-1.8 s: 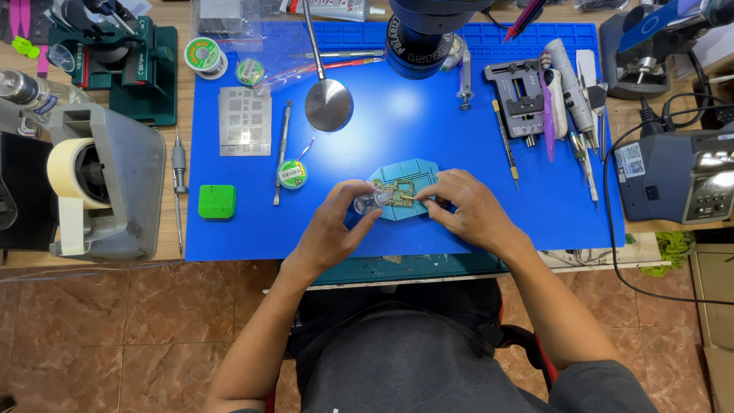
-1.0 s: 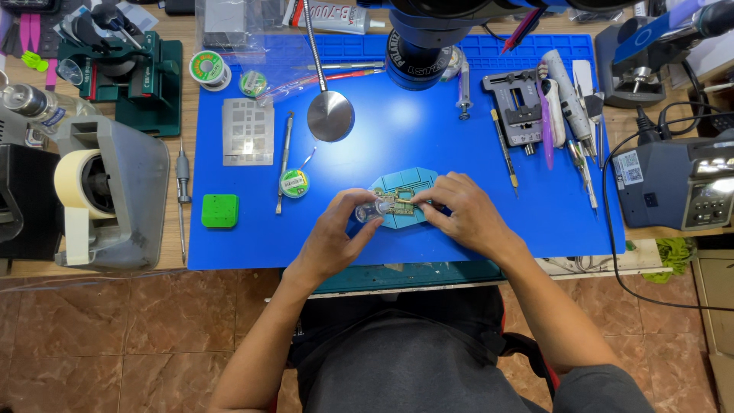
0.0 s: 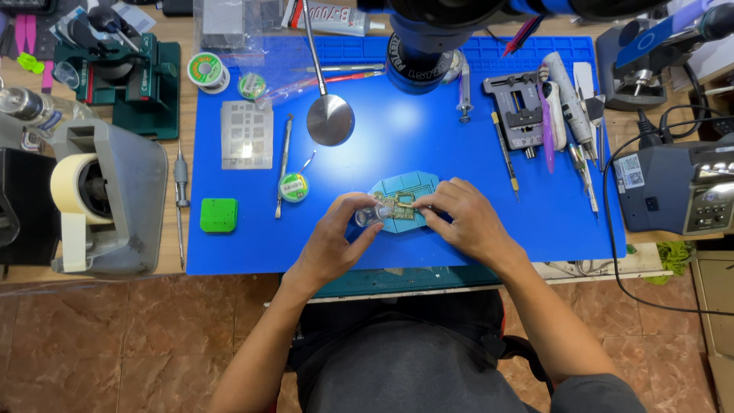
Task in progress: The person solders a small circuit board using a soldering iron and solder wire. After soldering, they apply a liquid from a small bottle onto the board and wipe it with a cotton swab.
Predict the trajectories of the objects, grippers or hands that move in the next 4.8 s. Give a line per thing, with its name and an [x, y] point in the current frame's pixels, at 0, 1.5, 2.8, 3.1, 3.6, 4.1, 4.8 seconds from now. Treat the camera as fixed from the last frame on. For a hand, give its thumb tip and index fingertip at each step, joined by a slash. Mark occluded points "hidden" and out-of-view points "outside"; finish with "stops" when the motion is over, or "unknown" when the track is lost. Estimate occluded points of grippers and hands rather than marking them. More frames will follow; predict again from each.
small clear dropper bottle: [369, 216] [375, 210] [377, 210] [369, 208] [362, 206] [349, 199] [350, 206]
cotton swab: [412, 206] [421, 209] [409, 207] [407, 213] [406, 206] [414, 257] [423, 280]
left hand: [379, 220]/[378, 195] [372, 216]/[382, 198] [373, 218]/[382, 197] [366, 215]/[375, 195] [365, 213]/[368, 191] [354, 207]/[350, 183] [360, 214]/[352, 195]
right hand: [422, 209]/[416, 207] [425, 211]/[420, 202] [426, 216]/[413, 209] [422, 218]/[412, 214] [418, 208]/[407, 206] [422, 263]/[419, 260] [461, 89]/[452, 76]

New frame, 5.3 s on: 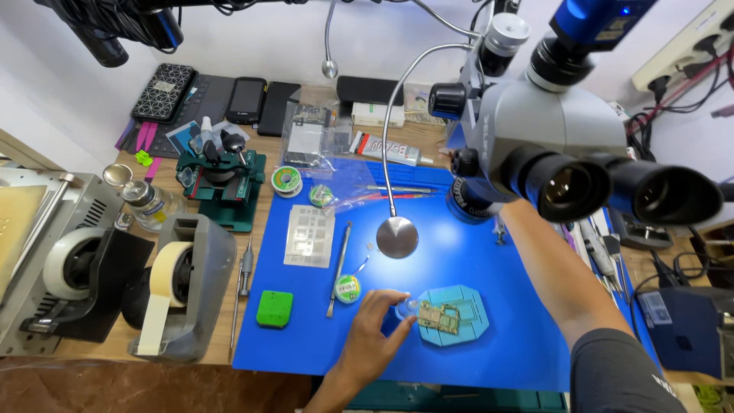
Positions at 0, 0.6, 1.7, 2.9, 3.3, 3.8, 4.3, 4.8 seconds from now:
small clear dropper bottle: [406, 309] [406, 307] [414, 319] [425, 316] [427, 317] [413, 319] [412, 320] [401, 307]
cotton swab: hidden hidden [484, 265] [468, 325] [468, 325] [461, 324] [456, 326] [456, 334]
left hand: [413, 317]/[409, 300] [412, 314]/[408, 296] [420, 327]/[424, 306] [399, 322]/[436, 311] [401, 323]/[439, 312] [420, 327]/[421, 303] [420, 328]/[419, 304] [406, 317]/[404, 292]
right hand: [452, 164]/[453, 156] [422, 119]/[412, 117] [477, 266]/[469, 260] [481, 328]/[475, 322] [480, 327]/[473, 324] [471, 328]/[465, 327] [467, 330]/[460, 329] [467, 334]/[461, 333]

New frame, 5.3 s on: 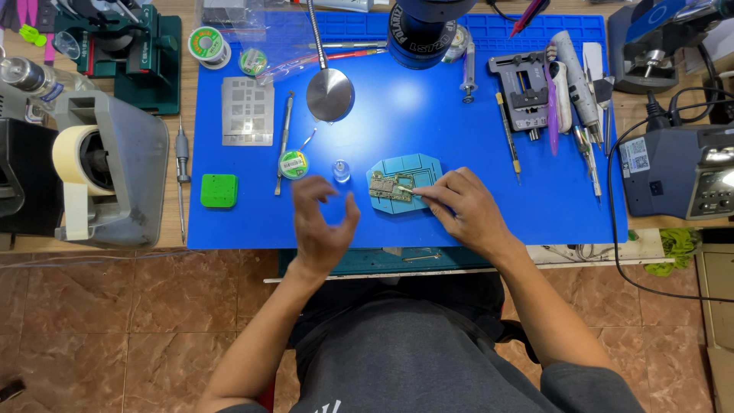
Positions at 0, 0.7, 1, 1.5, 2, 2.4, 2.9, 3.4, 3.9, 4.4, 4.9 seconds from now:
small circuit board: [391, 187] [389, 189] [390, 189] [388, 189] [388, 190] [389, 190] [389, 190] [388, 191] [388, 190] [321, 153] [344, 125]
cotton swab: [413, 190] [416, 195] [411, 194] [401, 196] [406, 193] [404, 193] [404, 193] [403, 196] [405, 198] [434, 159] [391, 124]
left hand: [347, 193]/[338, 189] [383, 208]/[375, 186] [383, 209]/[379, 189] [383, 209]/[377, 186] [383, 209]/[375, 187] [383, 210]/[376, 189] [383, 209]/[375, 188] [383, 209]/[375, 188] [382, 209]/[373, 190] [322, 176]/[292, 167] [332, 140]/[316, 127]
right hand: [426, 197]/[418, 194] [422, 201]/[417, 194] [416, 198]/[411, 192] [407, 203]/[402, 197] [412, 200]/[404, 195] [409, 199]/[401, 195] [409, 198]/[401, 193] [410, 203]/[401, 199] [412, 204]/[404, 200] [447, 166]/[433, 157] [382, 142]/[381, 131]

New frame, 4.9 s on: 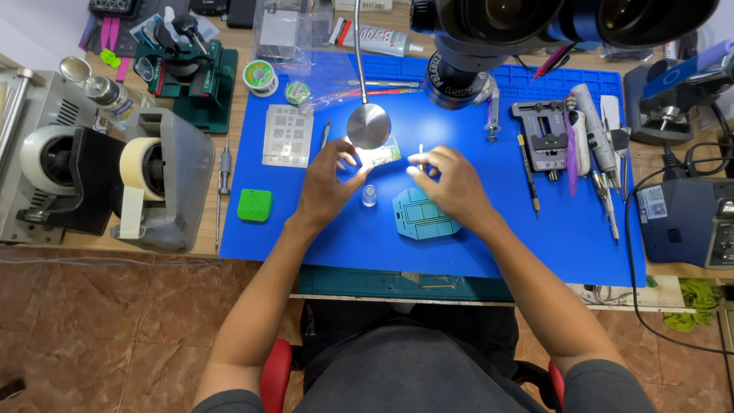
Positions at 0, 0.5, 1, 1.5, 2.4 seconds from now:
small circuit board: [378, 154] [385, 159] [385, 159] [362, 154] [420, 214]
cotton swab: [421, 156] [415, 153] [414, 152] [436, 158] [440, 216]
left hand: [366, 167]/[353, 154] [367, 170]/[362, 159] [366, 170]/[363, 159] [350, 168]/[337, 165] [403, 223]/[404, 214]
right hand: [412, 172]/[411, 162] [407, 166]/[408, 164] [405, 165]/[408, 162] [438, 169]/[427, 166] [454, 220]/[443, 218]

